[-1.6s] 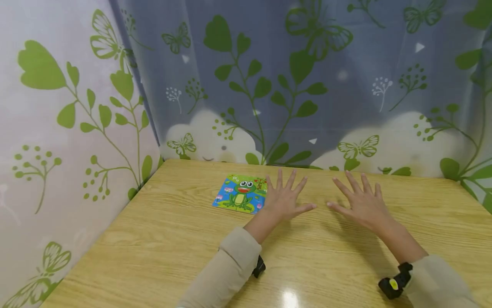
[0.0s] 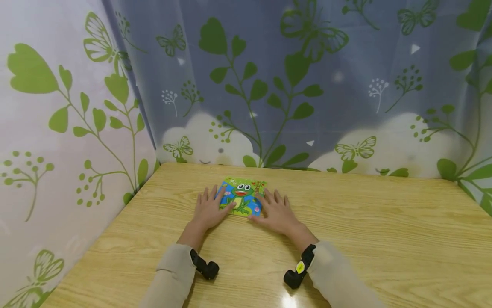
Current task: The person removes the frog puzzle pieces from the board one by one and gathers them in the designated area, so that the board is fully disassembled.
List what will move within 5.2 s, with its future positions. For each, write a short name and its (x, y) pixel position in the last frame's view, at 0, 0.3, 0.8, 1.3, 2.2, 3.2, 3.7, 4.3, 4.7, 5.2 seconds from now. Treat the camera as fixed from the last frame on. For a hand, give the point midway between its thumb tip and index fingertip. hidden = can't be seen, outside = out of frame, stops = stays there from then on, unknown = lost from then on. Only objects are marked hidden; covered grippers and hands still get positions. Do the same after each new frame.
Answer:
frog puzzle board: (241, 198) (242, 197) (244, 199) (248, 205) (256, 216) (261, 226) stops
green and blue corner puzzle piece: (231, 185) (232, 184) (233, 187) (237, 191) (242, 201) (246, 209) stops
frog eyes puzzle piece: (244, 186) (244, 185) (246, 188) (250, 193) (257, 203) (262, 211) stops
apple tree puzzle piece: (258, 187) (258, 187) (261, 188) (265, 193) (273, 203) (279, 211) (281, 214) (284, 213) stops
blue puzzle piece with pink lotus: (228, 194) (228, 194) (230, 197) (234, 202) (241, 213) (245, 223) stops
left hand: (231, 193) (230, 196) (233, 200) (237, 205) (244, 217) unknown
right hand: (253, 202) (253, 204) (255, 206) (261, 212) (271, 223) (277, 233) (278, 237) (255, 211) (247, 209) (247, 208)

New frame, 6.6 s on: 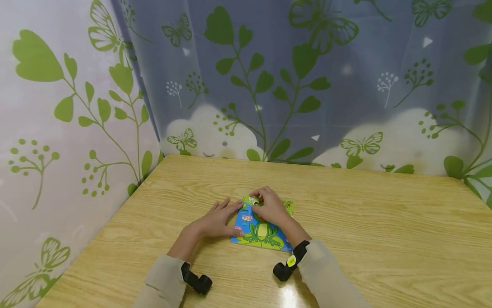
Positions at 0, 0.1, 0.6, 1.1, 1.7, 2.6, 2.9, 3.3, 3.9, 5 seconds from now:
green and blue corner puzzle piece: (250, 204) (250, 203) (251, 204) (255, 203) (283, 205) (304, 209) stops
right hand: (251, 198) (250, 199) (251, 200) (256, 199) (279, 200) (304, 205) (305, 206) (305, 207) (305, 206) (266, 201)

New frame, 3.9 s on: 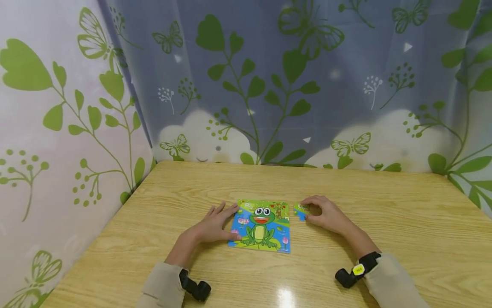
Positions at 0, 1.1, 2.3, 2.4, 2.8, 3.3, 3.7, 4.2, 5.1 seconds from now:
frog eyes puzzle piece: (262, 210) (262, 210) (262, 210) (262, 209) (263, 209) (263, 208) (271, 206) (294, 206) (325, 210)
right hand: (299, 207) (261, 204) (260, 203) (260, 204) (259, 206) (260, 205) (268, 203) (290, 201) (321, 206)

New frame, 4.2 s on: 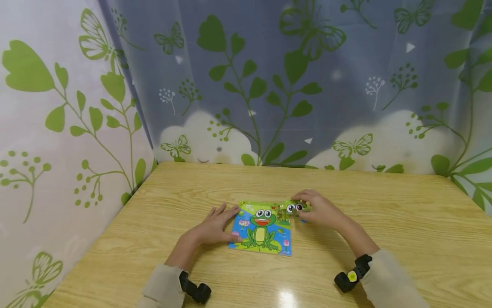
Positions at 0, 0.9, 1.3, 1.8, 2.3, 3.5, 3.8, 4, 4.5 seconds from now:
frog eyes puzzle piece: (295, 207) (326, 211) stops
right hand: (292, 203) (322, 207) (322, 210) (322, 211) (317, 207) (277, 208) stops

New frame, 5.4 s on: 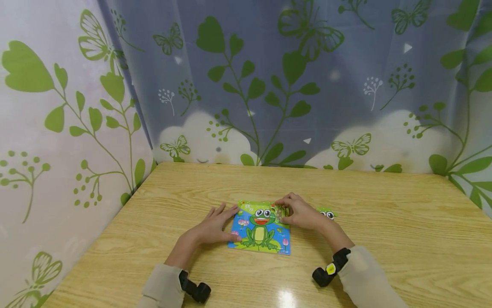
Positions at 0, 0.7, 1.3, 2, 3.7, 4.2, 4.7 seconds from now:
apple tree puzzle piece: (281, 211) (281, 212) (280, 211) (282, 211) (294, 206) (324, 206) (345, 214)
right hand: (275, 209) (272, 210) (274, 207) (274, 210) (291, 202) (319, 204) (338, 208)

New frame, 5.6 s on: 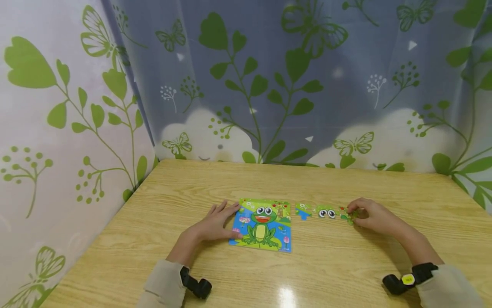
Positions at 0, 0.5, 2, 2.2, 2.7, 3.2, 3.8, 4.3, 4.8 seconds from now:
blue puzzle piece with pink lotus: (245, 221) (245, 221) (245, 221) (245, 221) (246, 219) (245, 219) (246, 218) (261, 212) (294, 215)
right hand: (344, 213) (330, 208) (249, 218) (248, 219) (248, 216) (250, 215) (251, 214) (266, 209) (297, 211)

